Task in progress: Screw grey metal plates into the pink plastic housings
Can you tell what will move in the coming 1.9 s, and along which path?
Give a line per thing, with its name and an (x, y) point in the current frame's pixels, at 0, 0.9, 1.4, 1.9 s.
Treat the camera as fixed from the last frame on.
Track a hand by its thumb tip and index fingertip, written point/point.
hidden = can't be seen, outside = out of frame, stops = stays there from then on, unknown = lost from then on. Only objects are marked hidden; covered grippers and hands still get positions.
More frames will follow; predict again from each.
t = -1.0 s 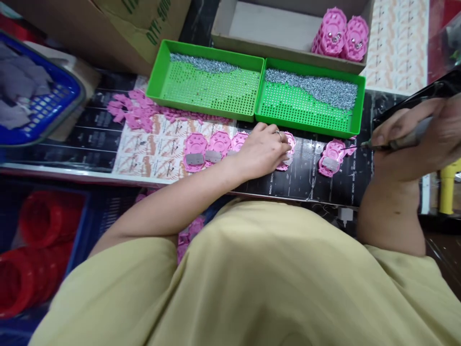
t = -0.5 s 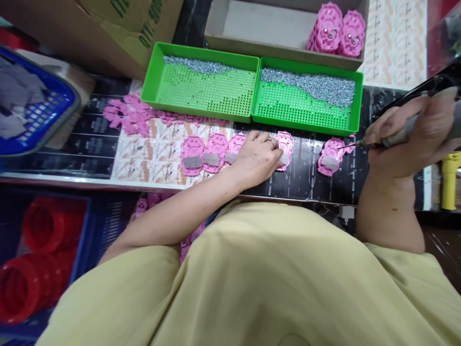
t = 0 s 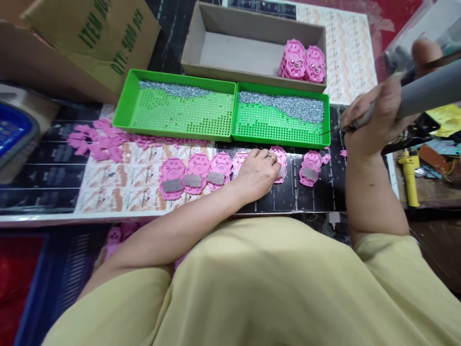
grey electric screwdriver: hidden (381, 84) (372, 108) (360, 140)

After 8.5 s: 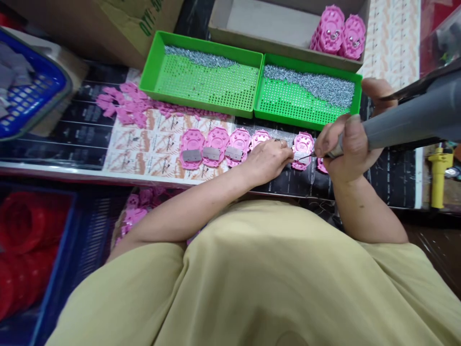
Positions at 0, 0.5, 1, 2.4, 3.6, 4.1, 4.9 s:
grey electric screwdriver: hidden (387, 128) hidden (408, 127) (384, 109) (372, 104) (375, 160)
left hand: (291, 157)/(288, 159) (297, 164)/(294, 165) (299, 162)/(294, 161) (293, 159)/(289, 160) (300, 176)/(299, 175) (300, 175)/(301, 174) (295, 171)/(287, 167)

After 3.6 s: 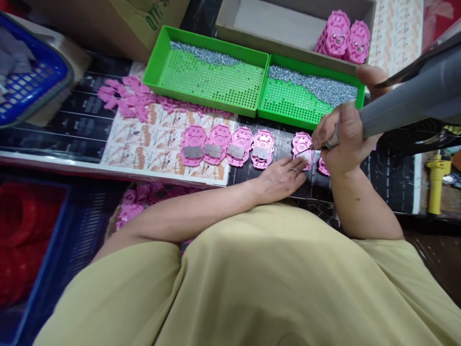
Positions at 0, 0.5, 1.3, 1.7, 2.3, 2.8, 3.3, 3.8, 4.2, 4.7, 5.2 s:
grey electric screwdriver: (389, 112) (378, 107) (381, 161) (347, 168) (329, 157) (339, 152) (324, 123) (350, 61) (376, 0) outside (322, 24)
pink plastic housing with grey plate: (262, 149) (262, 149) (262, 149) (262, 149) (263, 149) (265, 149) (267, 150) (267, 149) (271, 142) stops
left hand: (300, 177)/(300, 176) (301, 176)/(301, 175) (297, 171)/(289, 167) (284, 177)/(276, 176) (263, 155)/(261, 150) (265, 159)/(260, 154) (264, 156)/(262, 157) (262, 157)/(262, 158) (268, 152)/(267, 153) stops
right hand: (339, 107)/(355, 67) (319, 117)/(326, 97) (403, 144)/(426, 104) (362, 166)/(367, 112) (342, 139)/(342, 107) (352, 144)/(367, 110) (301, 106)/(320, 76) unknown

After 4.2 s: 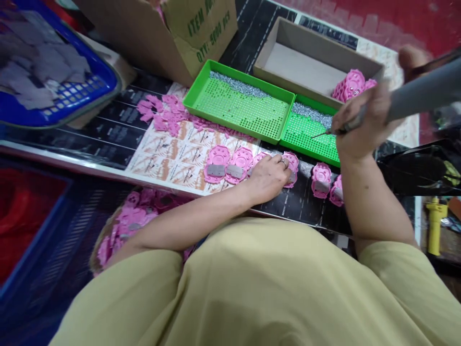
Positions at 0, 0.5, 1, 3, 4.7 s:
grey electric screwdriver: (403, 99) (364, 72) (364, 109) (374, 92) (366, 79)
left hand: (284, 177)/(282, 177) (285, 175)/(285, 175) (286, 175)/(284, 176) (292, 182)/(287, 172) (291, 190)/(297, 175)
right hand: (391, 79)/(371, 91) (320, 78)/(335, 68) (371, 91)/(340, 111) (363, 59)/(333, 95) (332, 72)/(333, 54)

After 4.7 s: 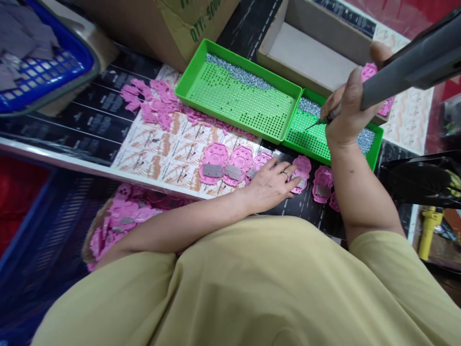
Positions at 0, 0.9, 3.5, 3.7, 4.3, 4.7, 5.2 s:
grey electric screwdriver: (389, 82) (386, 164) hidden (390, 83) (383, 124) (377, 164) (368, 163)
pink plastic housing with grey plate: (300, 174) (301, 175) (309, 184) stops
pink plastic housing with grey plate: (259, 168) (259, 168) (284, 168) stops
left hand: (291, 193)/(299, 178) (293, 186)/(301, 178) (277, 173)/(277, 171) (276, 174)/(277, 171) (276, 172)/(278, 173) (278, 172)/(277, 173) (281, 173)/(279, 173)
right hand: (352, 70)/(354, 46) (350, 158)/(363, 130) unknown

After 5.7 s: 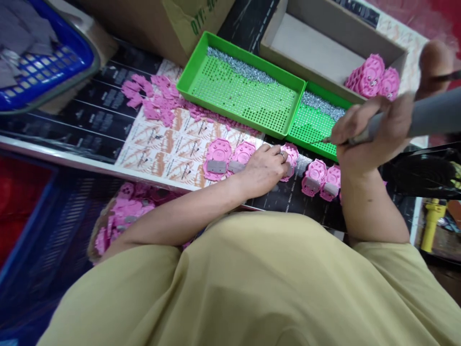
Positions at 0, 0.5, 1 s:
grey electric screwdriver: (411, 121) (391, 66) hidden
right hand: (385, 100)/(357, 121) (352, 59)/(361, 48) unknown

